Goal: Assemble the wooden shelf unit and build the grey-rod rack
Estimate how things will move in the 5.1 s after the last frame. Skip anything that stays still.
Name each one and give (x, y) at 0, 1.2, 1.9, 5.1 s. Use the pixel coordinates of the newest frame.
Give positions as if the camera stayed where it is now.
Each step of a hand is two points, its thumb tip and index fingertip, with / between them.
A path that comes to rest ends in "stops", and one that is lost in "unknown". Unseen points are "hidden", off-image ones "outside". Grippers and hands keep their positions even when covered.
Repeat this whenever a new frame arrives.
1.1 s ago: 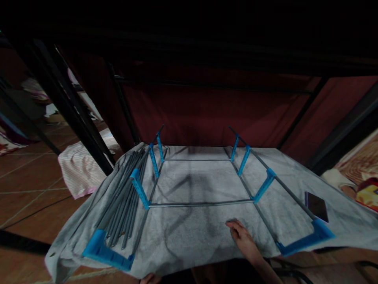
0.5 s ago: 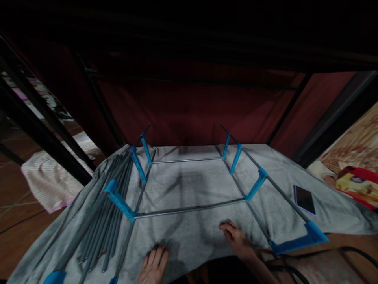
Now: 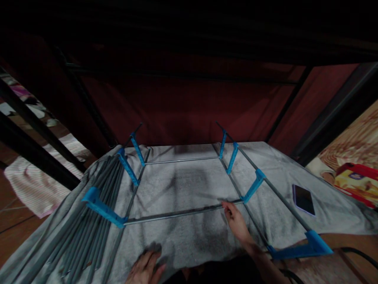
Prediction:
right hand: (226, 210)/(221, 205) (244, 194)/(244, 202) (243, 189)/(241, 195) (229, 203)/(232, 197)

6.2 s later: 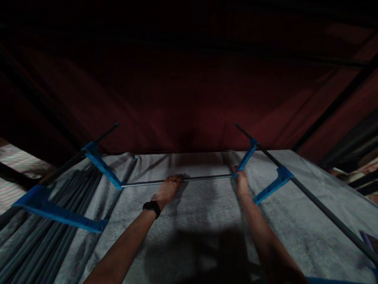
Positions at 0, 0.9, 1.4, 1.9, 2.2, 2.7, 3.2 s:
left hand: (182, 183)/(184, 178) (184, 183)/(186, 180) (184, 184)/(187, 179) (136, 224)/(140, 214) outside outside outside
right hand: (237, 171)/(234, 169) (237, 169)/(233, 171) (236, 170)/(234, 172) (222, 199)/(222, 192) (216, 236)/(211, 226) unknown

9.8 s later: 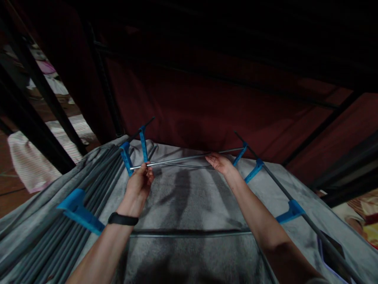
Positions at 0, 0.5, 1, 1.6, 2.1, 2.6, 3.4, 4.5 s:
grey metal rod: (187, 159) (183, 154) (182, 152) (181, 178) (182, 176) (182, 170) (183, 163) (183, 145)
left hand: (146, 166)/(149, 164) (165, 154)/(168, 153) (166, 151)/(169, 150) (165, 177)/(167, 177) (166, 183)/(167, 182) (193, 171)/(196, 166) (200, 162)/(201, 159) (202, 148)/(208, 144)
right hand: (211, 154)/(213, 152) (209, 153)/(208, 151) (251, 143)/(250, 140) (247, 149)/(245, 148) (243, 149)/(243, 149) (243, 148)/(242, 148) (244, 145)/(241, 147) (242, 145)/(241, 147)

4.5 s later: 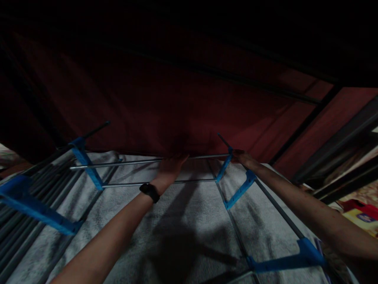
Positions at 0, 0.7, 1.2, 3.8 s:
grey metal rod: (152, 161) (151, 154) (162, 158) (166, 157)
left hand: (181, 162)/(189, 156) (181, 158)/(190, 152) (170, 160)/(178, 153) unknown
right hand: (230, 152)/(229, 154) (230, 152)/(227, 155) (225, 152)/(222, 144) (136, 158)/(121, 153)

